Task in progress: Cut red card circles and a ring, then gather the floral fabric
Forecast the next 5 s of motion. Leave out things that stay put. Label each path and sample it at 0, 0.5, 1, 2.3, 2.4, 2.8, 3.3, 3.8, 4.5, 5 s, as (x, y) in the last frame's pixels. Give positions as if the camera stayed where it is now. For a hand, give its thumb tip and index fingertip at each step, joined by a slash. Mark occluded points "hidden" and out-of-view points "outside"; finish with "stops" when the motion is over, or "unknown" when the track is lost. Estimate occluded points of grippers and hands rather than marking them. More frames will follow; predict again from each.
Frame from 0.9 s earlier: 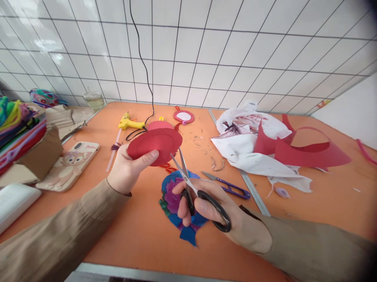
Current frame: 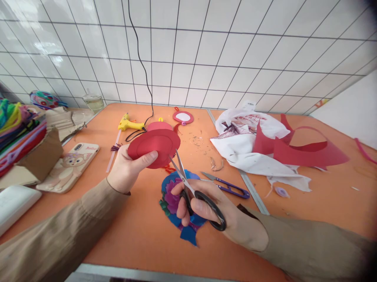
left hand: (158, 152)/(158, 142) (156, 147)/(156, 135) (157, 149)/(157, 138) (155, 150)/(157, 141) (155, 150)/(157, 140) (156, 151)/(158, 141) (155, 151)/(158, 142) (155, 152)/(158, 142) (156, 151)/(157, 141) (158, 152)/(160, 144)
right hand: (188, 202)/(178, 197) (185, 197)/(177, 193) (179, 201)/(174, 195) stops

